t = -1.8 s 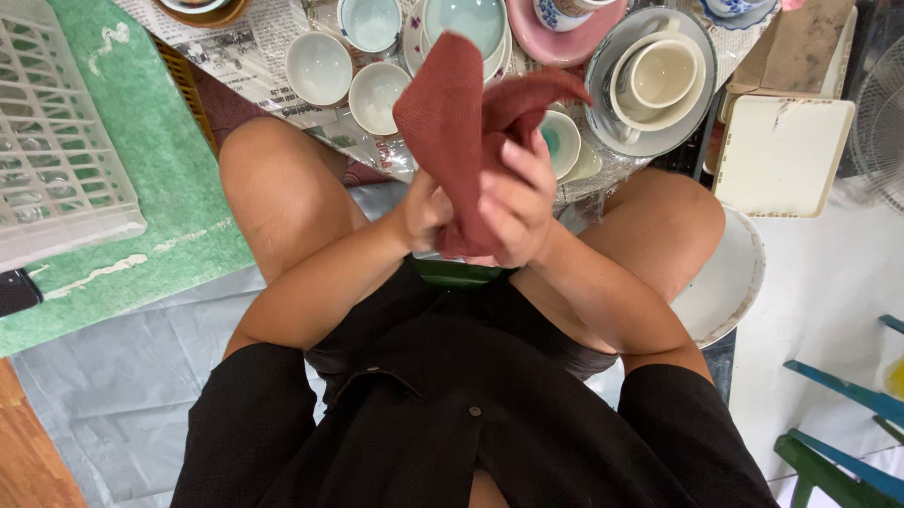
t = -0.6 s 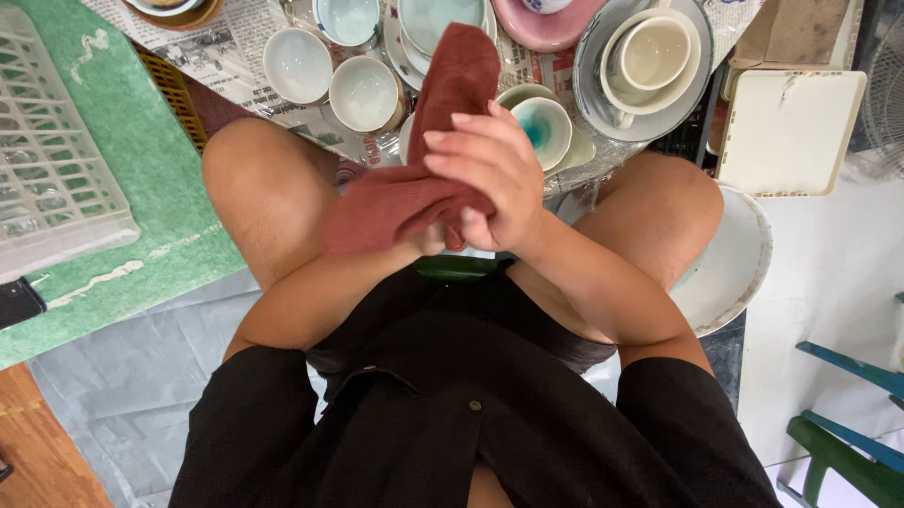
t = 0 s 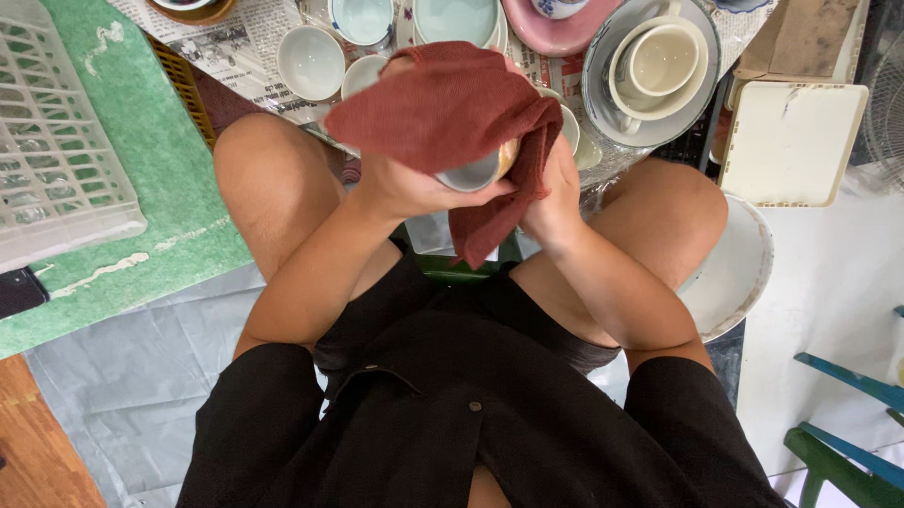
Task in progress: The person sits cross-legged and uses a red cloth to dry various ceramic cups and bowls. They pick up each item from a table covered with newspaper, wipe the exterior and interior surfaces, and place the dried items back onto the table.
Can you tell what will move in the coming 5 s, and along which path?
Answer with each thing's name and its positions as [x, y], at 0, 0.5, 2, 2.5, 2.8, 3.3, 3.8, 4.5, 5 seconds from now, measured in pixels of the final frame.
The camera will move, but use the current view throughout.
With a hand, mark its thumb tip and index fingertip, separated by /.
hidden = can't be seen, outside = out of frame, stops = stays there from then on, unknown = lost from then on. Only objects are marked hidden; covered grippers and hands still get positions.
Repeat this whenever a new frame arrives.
red cloth: [452, 120] [509, 87] [491, 171] [476, 165] [480, 162] [558, 128] [550, 145] [536, 128] [805, 346]
tan ceramic cup with white interior: [477, 164] [461, 147] hidden hidden outside hidden hidden hidden [334, 26]
tan ceramic cup with white interior: [311, 62] [311, 62] [311, 62] [311, 62] [311, 62] [311, 62] [330, 52] [277, 89] [701, 245]
left hand: [508, 188]/[500, 100] [490, 176]/[446, 79] unknown
right hand: [537, 132]/[508, 84] [536, 110]/[494, 99] [628, 162]/[446, 119] [603, 160]/[433, 138] [615, 151]/[444, 127] [695, 124]/[612, 75] [677, 138]/[581, 91] [670, 97]/[593, 46] [899, 378]/outside

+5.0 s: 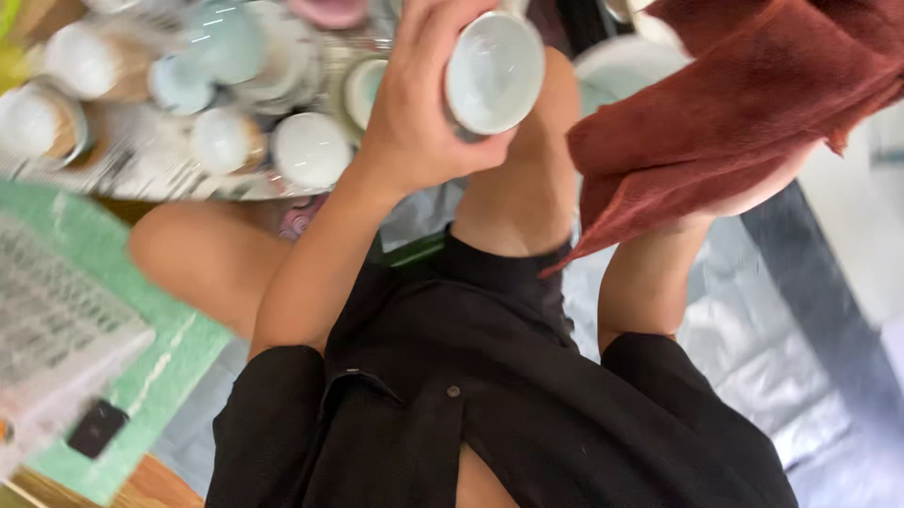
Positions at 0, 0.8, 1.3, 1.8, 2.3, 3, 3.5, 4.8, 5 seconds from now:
red cloth: [734, 120] [797, 276] [869, 138] [315, 74] [367, 164] [357, 115] [416, 188] [437, 101] [440, 80]
tan ceramic cup with white interior: [493, 75] [702, 162] [608, 105] [438, 129] [227, 159] [336, 172] [282, 137] [394, 128] [368, 124]
left hand: [500, 121]/[480, 18] [689, 159]/[714, 153] [569, 120]/[597, 53] [267, 75]/[336, 33] [295, 190]/[265, 82] [326, 115]/[370, 82] [336, 153]/[309, 73] [373, 82]/[423, 54] [375, 94]/[396, 59]
right hand: [839, 95]/[822, 20] [885, 294]/[884, 238] [866, 237]/[859, 93] [364, 171]/[322, 115] [372, 154]/[354, 151] [402, 144]/[365, 134] [393, 115]/[379, 103] [435, 112]/[412, 105] [432, 95]/[404, 74]

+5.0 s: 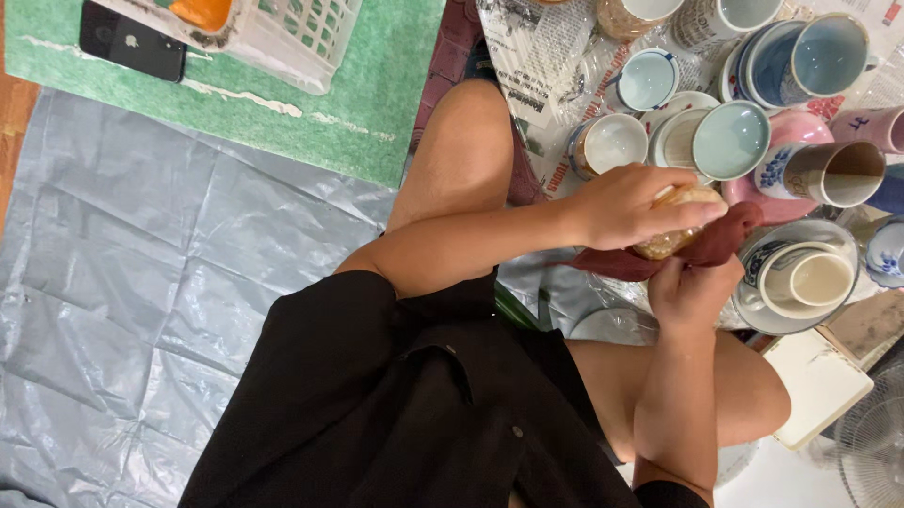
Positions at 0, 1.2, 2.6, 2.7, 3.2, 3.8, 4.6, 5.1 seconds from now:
red cloth: [699, 246] [655, 251] [664, 265] [691, 259] [647, 218] [642, 246] [619, 248] [779, 276]
tan ceramic cup with white interior: [675, 223] [657, 218] [669, 238] [672, 223] [664, 214] [654, 203] [649, 204] [658, 193]
left hand: [704, 219]/[709, 208] [674, 240]/[699, 193] [660, 288]/[705, 196] [659, 262]/[702, 181] [677, 208]/[693, 194] [638, 244]/[681, 177] [634, 194]/[677, 199] [625, 217]/[673, 138]
right hand: [678, 241]/[691, 215] [659, 256]/[664, 236] [666, 256]/[688, 215] [699, 269]/[697, 244] [626, 278]/[652, 245] [606, 274]/[617, 258] [594, 263]/[603, 242] [653, 251]/[691, 226]

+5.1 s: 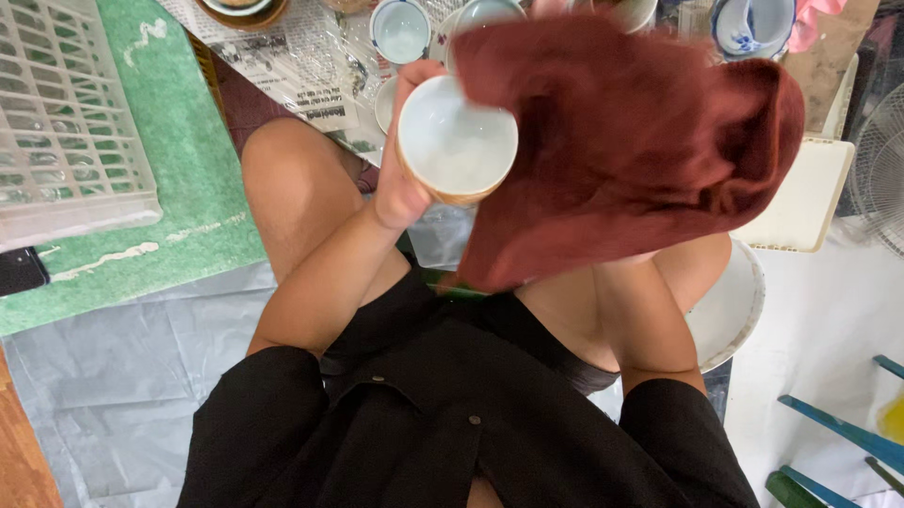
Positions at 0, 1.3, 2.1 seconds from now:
red cloth: [621, 148] [505, 157] [494, 135]
left hand: [427, 187]/[447, 74] [521, 205]/[524, 167] [501, 212]/[525, 128]
right hand: [503, 188]/[516, 147] [518, 245]/[523, 191] [477, 225]/[470, 186]

